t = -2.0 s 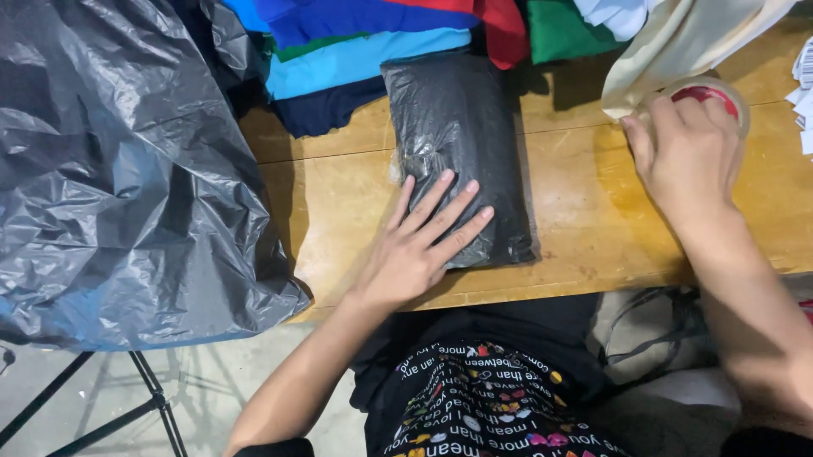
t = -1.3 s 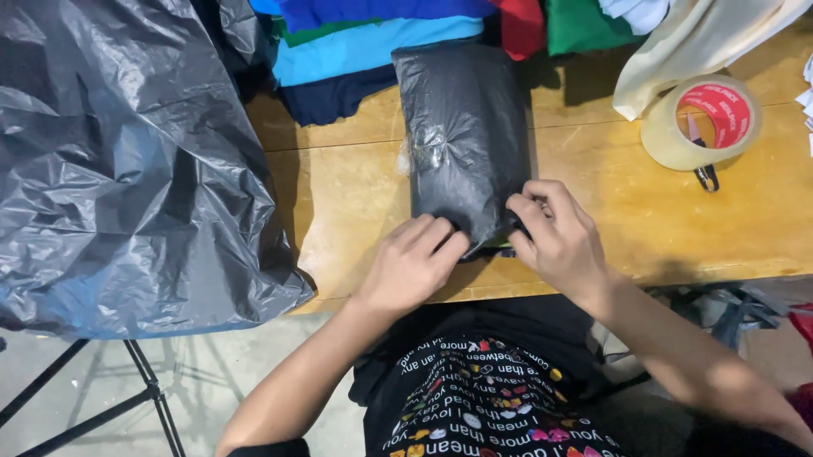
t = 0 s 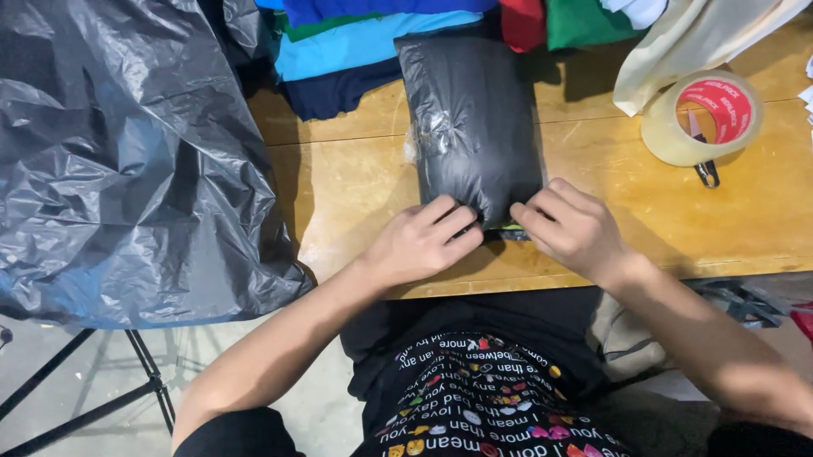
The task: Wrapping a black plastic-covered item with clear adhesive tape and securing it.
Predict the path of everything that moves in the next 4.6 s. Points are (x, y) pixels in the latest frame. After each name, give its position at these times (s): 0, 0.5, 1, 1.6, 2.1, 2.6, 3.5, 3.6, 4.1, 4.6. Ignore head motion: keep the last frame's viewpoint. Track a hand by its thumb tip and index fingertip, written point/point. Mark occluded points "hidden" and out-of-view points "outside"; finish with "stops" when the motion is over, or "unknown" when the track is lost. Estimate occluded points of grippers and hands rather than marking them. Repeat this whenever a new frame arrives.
black plastic-wrapped package: (471, 133) (469, 139) (468, 141) (354, 132) (377, 117) (389, 154) (369, 177) (367, 180) (394, 185) (406, 214)
left hand: (472, 226)/(470, 235) (452, 232)/(457, 236) (464, 256)/(443, 178) (380, 238)/(370, 188) (451, 218)/(461, 171) (486, 184)/(465, 75) (419, 82)/(403, 78) (421, 80)/(395, 76) (413, 63)/(415, 31) (371, 95)/(379, 100)
right hand: (525, 201)/(516, 210) (515, 228)/(513, 210) (509, 231)/(504, 153) (423, 176)/(400, 155) (461, 155)/(456, 92) (488, 115)/(489, 78) (459, 119)/(445, 99) (447, 118)/(443, 105) (458, 110)/(457, 93) (424, 98)/(434, 124)

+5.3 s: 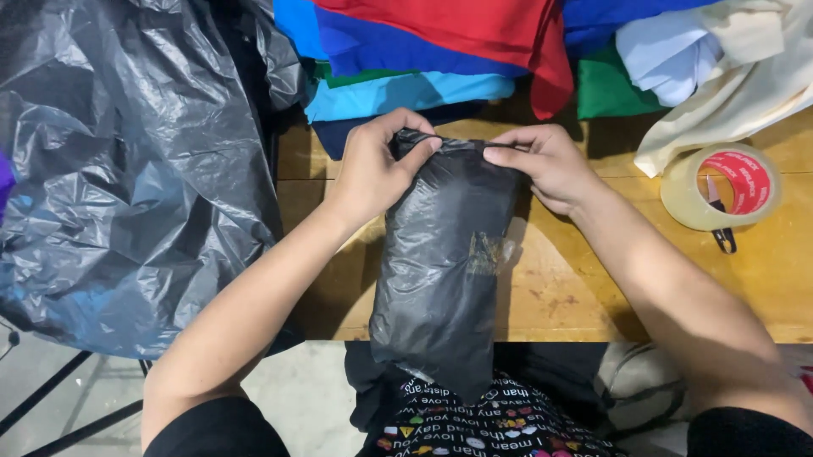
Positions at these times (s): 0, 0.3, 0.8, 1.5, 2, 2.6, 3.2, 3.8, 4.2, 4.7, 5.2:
black plastic-wrapped package: (442, 256) (442, 253) (445, 252) (448, 249) (459, 242) (458, 240) (468, 238) (471, 242) (495, 230) (499, 234) (531, 245)
roll of clear tape: (720, 187) (720, 187) (720, 187) (720, 187) (720, 187) (720, 187) (720, 187) (720, 187) (724, 181) (672, 212) (548, 211)
left hand: (433, 143)/(436, 133) (445, 126)/(443, 137) (443, 145)/(449, 131) (429, 137)/(447, 128) (452, 140)/(467, 132) (442, 138)/(466, 137) (481, 174)/(481, 142) (482, 169)/(476, 136) (479, 167)/(463, 133) (482, 160)/(463, 134) (559, 214)/(546, 175)
right hand: (486, 155)/(485, 144) (481, 149)/(484, 135) (489, 138)/(487, 129) (485, 159)/(475, 149) (513, 149)/(495, 148) (490, 209)/(497, 151) (497, 208)/(499, 158) (523, 148)/(514, 134) (682, 195)/(705, 185) (673, 234)/(687, 219) (546, 255)/(566, 232)

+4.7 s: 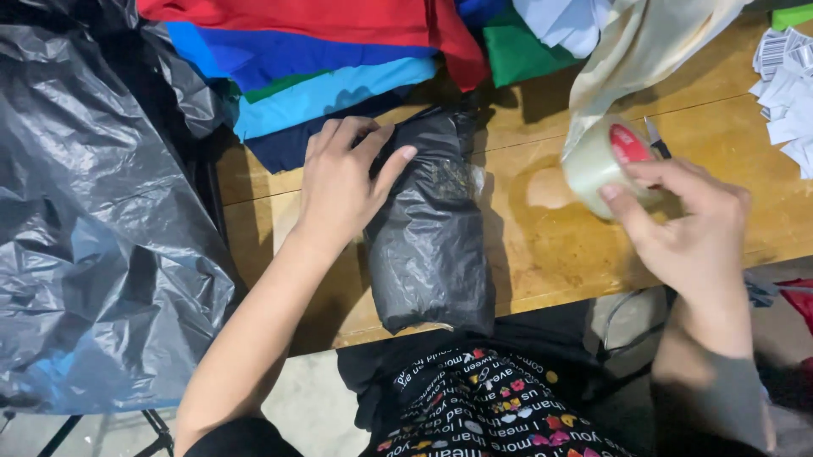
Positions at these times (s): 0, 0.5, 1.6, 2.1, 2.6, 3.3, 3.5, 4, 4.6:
black plastic-wrapped package: (428, 226) (421, 243) stops
roll of clear tape: (612, 165) (483, 192) (519, 177) (500, 167) (487, 168) (516, 181) (510, 175) (507, 198) (525, 188)
black thread snips: (657, 140) (657, 140) (657, 140) (657, 140) (661, 150) (564, 210) (566, 183) (567, 183) (596, 99)
left hand: (409, 151)/(389, 127) (483, 195)/(464, 157) (480, 176)/(485, 177) (458, 170)/(463, 171) (469, 158)/(468, 157) (509, 134)/(506, 130) (487, 134)/(496, 137) (458, 80)/(458, 93) (527, 92)/(517, 90)
right hand: (612, 189)/(623, 171) (488, 235)/(504, 208) (519, 204)/(530, 189) (511, 201)/(514, 175) (656, 159)/(671, 150) (506, 212)/(562, 205) (497, 194)/(551, 197) (519, 193)/(557, 202) (577, 106)/(584, 104)

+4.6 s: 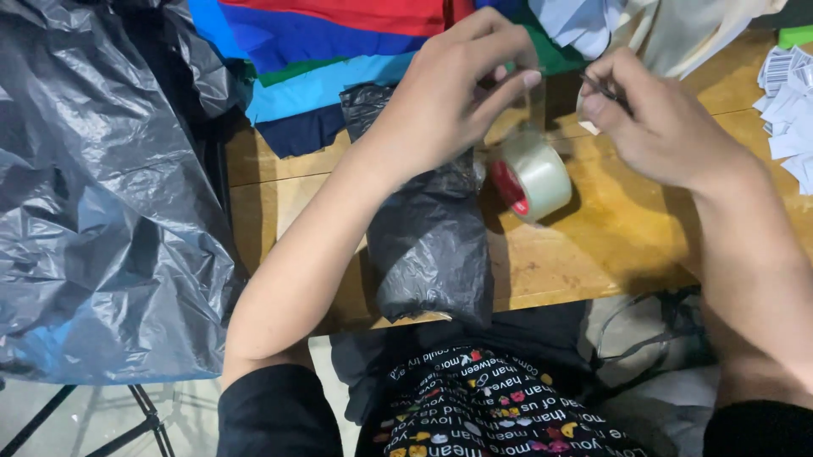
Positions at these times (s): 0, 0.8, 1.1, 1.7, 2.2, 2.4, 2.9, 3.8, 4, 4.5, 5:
roll of clear tape: (528, 176) (514, 164) (514, 164) (514, 164) (514, 164) (514, 164) (514, 164) (525, 155) (536, 172) (520, 170) (509, 166)
black thread snips: (602, 89) (551, 73) (550, 70) (543, 72) (647, 57) (632, 127) (608, 154) (603, 157) stops
strip of clear tape: hidden hidden hidden hidden (430, 58) (364, 132) (351, 166) (338, 203) stops
left hand: (536, 76)/(526, 73) (509, 42)/(499, 59) (518, 44)/(503, 66) (520, 45)/(507, 66) (433, 24)/(428, 52) (366, 119)/(374, 128) (333, 205)/(335, 203) (448, 143)/(451, 151) (489, 140)/(489, 121) (508, 151)/(512, 139) (475, 153)/(487, 150)
right hand: (583, 100)/(590, 99) (524, 99)/(525, 71) (520, 103)/(525, 78) (507, 109)/(502, 89) (592, 71)/(608, 29) (597, 127)/(606, 112) (581, 154)/(593, 148) (542, 175)/(541, 162) (563, 209)/(561, 186) (535, 216)/(542, 199) (523, 211)/(533, 184)

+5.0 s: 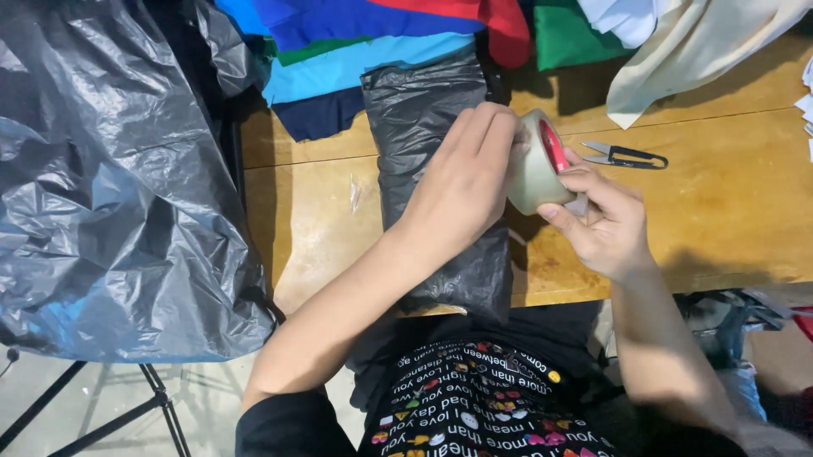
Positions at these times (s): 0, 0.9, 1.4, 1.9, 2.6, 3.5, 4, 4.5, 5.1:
roll of clear tape: (540, 163) (550, 141) (556, 147) (567, 142) (559, 142) (692, 161) (683, 168) (706, 159) (706, 159)
strip of clear tape: (354, 194) (354, 194) (354, 194) (354, 194) (354, 194) (354, 194) (353, 197) (358, 207) (454, 158)
left hand: (504, 148)/(517, 145) (571, 177)/(568, 186) (549, 144)/(560, 75) (565, 145)/(563, 148) (580, 129)/(549, 114) (362, 195)/(337, 196) (338, 193)/(340, 195) (331, 193)/(346, 193) (452, 152)/(452, 133)
right hand: (545, 209)/(557, 182) (570, 191)/(564, 173) (570, 162)/(563, 157) (573, 164)/(590, 130) (563, 171)/(588, 122) (653, 184)/(687, 134) (629, 156)/(656, 131) (464, 206)/(460, 171) (462, 163)/(459, 153)

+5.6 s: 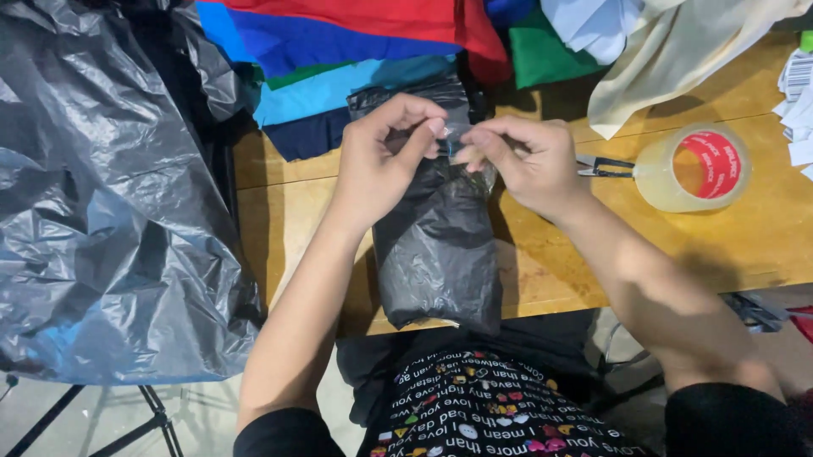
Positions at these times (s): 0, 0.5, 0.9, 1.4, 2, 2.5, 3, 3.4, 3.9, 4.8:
black plastic-wrapped package: (434, 206) (431, 202) (431, 210) (434, 218) (435, 220) (432, 220) (434, 228) (433, 231) (436, 234) (462, 225)
strip of clear tape: (455, 137) (485, 114) (490, 109) (499, 106) (431, 74) (449, 74) (459, 119) (460, 134) (456, 140) hidden
left hand: (436, 122)/(445, 117) (382, 118)/(334, 132) (398, 126)/(392, 117) (406, 138)/(402, 121) (401, 141)/(401, 126) (393, 124)/(399, 109) (390, 158)/(393, 132) (443, 172)/(405, 109) (438, 170)/(401, 151) (432, 179)/(410, 139)
right hand: (472, 132)/(464, 140) (470, 130)/(477, 103) (460, 146)/(482, 97) (471, 136)/(493, 100) (426, 153)/(423, 69) (445, 109)/(444, 69) (455, 109)/(460, 110) (456, 122)/(456, 122) (458, 149)/(451, 128) (449, 201)/(451, 140)

